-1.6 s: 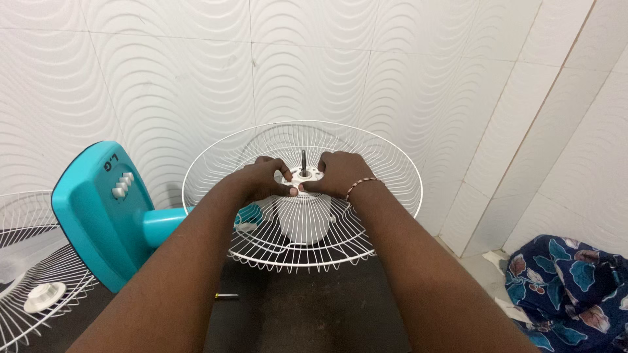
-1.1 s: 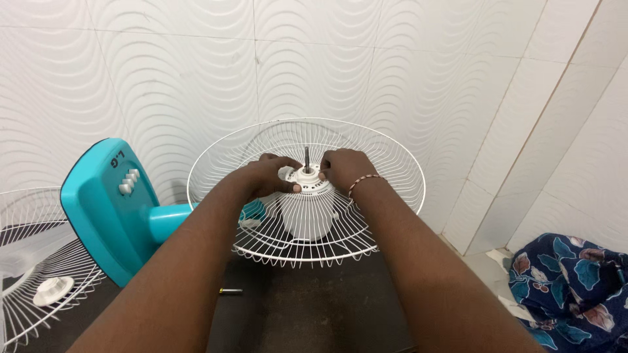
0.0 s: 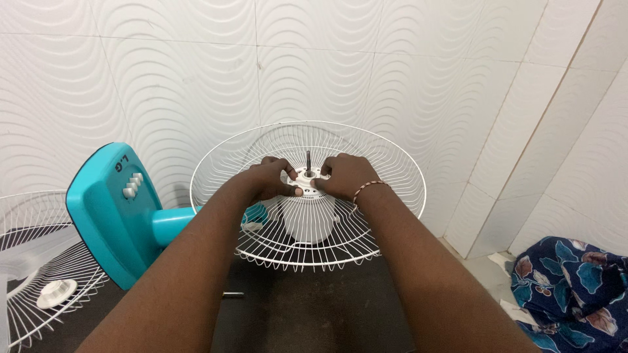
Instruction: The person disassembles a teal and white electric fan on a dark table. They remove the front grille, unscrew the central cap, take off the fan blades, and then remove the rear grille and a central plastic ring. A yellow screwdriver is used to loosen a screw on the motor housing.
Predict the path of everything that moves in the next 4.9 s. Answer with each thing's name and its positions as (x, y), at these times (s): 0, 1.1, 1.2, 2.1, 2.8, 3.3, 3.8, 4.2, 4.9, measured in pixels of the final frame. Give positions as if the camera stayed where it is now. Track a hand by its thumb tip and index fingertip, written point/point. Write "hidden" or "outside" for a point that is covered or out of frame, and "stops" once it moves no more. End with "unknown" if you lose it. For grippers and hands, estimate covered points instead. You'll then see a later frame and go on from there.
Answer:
left hand: (303, 196)/(293, 179) (302, 198)/(297, 171) (301, 197)/(299, 166) (303, 197)/(294, 177) (302, 199)/(295, 176) (301, 197)/(299, 164) (302, 197)/(294, 176) (302, 197)/(295, 172) (303, 198)/(296, 165)
right hand: (314, 186)/(328, 178) (318, 187)/(326, 173) (322, 181)/(324, 172) (321, 184)/(328, 176) (328, 172)/(325, 174) (321, 178)/(325, 167) (322, 183)/(325, 168) (328, 175)/(327, 168) (327, 176)/(326, 170)

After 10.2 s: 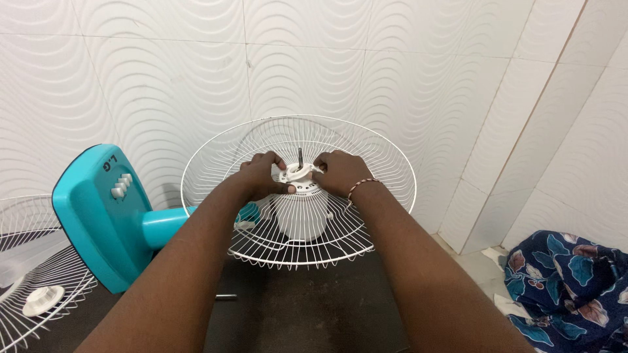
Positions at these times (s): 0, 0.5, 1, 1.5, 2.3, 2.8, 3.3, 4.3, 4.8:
white plastic ring nut: (300, 173) (301, 165) (297, 167) (297, 171) (299, 146) (264, 140) (199, 144) outside hidden
left hand: (296, 195)/(284, 168) (296, 196)/(284, 158) (296, 196)/(283, 159) (299, 196)/(295, 163) (304, 165)/(290, 143) (276, 156)/(254, 139) (221, 163)/(192, 141) outside outside
right hand: (313, 176)/(320, 166) (303, 165)/(320, 171) (306, 165)/(320, 174) (299, 179)/(309, 177) (301, 192)/(311, 177) (303, 195)/(313, 184) (249, 128)/(258, 123) outside outside

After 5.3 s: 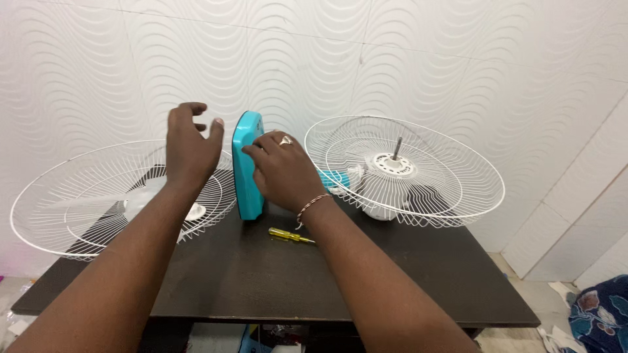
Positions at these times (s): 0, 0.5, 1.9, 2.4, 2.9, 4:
white wire rear grille with open hub: (395, 167) (395, 167) (394, 158) (392, 161) (392, 162) (405, 134)
left hand: (218, 125)/(202, 111) (294, 154)/(301, 135) (328, 164)/(307, 145) (323, 157)/(306, 149) (323, 156)/(318, 150) (324, 145)/(310, 118)
right hand: (259, 167)/(247, 151) (306, 164)/(315, 145) (466, 177)/(513, 167) (484, 185)/(499, 180) (482, 191)/(494, 185) (503, 186)/(512, 168)

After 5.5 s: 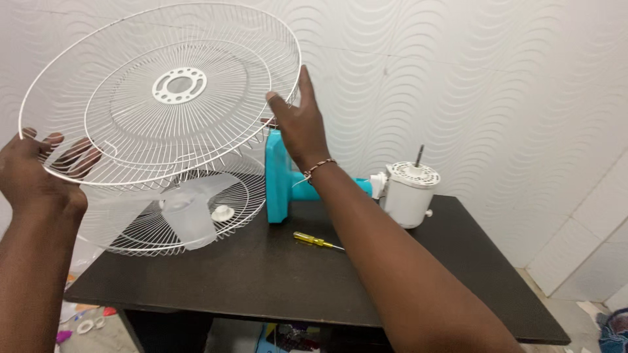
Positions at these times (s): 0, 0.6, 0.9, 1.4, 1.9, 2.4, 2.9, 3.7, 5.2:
white wire rear grille with open hub: (179, 86) (158, 148) (164, 171) (169, 180) (180, 185) stops
yellow screwdriver: (318, 242) (318, 242) (318, 242) (318, 242) (318, 242) (318, 242) (318, 242) (318, 242) (366, 225)
left hand: (40, 148)/(30, 135) (31, 201)/(20, 189) (33, 209)/(29, 199) (42, 205)/(39, 198) (65, 197)/(59, 193) (68, 189)/(50, 190) (144, 158)/(131, 136) (290, 217)/(280, 185) (286, 218)/(265, 191)
right hand: (269, 93)/(299, 63) (239, 152)/(263, 126) (244, 171)/(259, 151) (245, 184)/(262, 167) (222, 173)/(243, 168) (221, 158)/(237, 173) (283, 163)/(292, 174) (342, 238)/(350, 220) (387, 210)/(382, 211)

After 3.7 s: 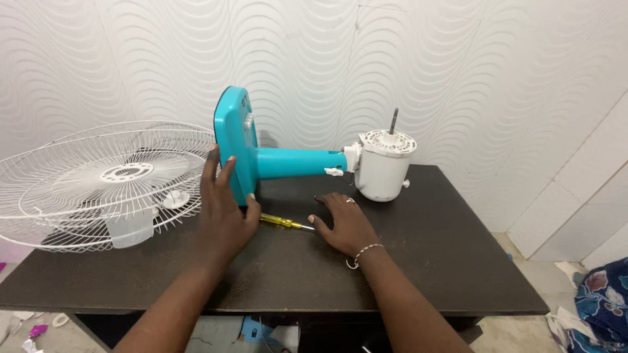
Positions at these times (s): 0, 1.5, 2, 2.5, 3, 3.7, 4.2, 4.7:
teal fan body with white motor: (291, 163) (291, 163) (291, 163) (312, 146) (318, 147) (327, 152) stops
yellow screwdriver: (286, 223) (335, 201) (346, 194) (345, 191) (350, 183) (388, 211) (409, 213) (454, 199)
left hand: (246, 199)/(227, 162) (243, 200)/(214, 170) (321, 193)/(322, 164) (401, 142)/(372, 111) (395, 173)/(377, 125) (396, 191)/(402, 142) (388, 188)/(405, 155) (382, 182)/(404, 160)
right hand: (309, 219)/(319, 199) (360, 185)/(355, 187) (367, 180)/(361, 182) (359, 184)/(359, 187) (356, 185)/(356, 184) (403, 223)/(400, 216) (409, 227)/(415, 215) (433, 202)/(437, 204)

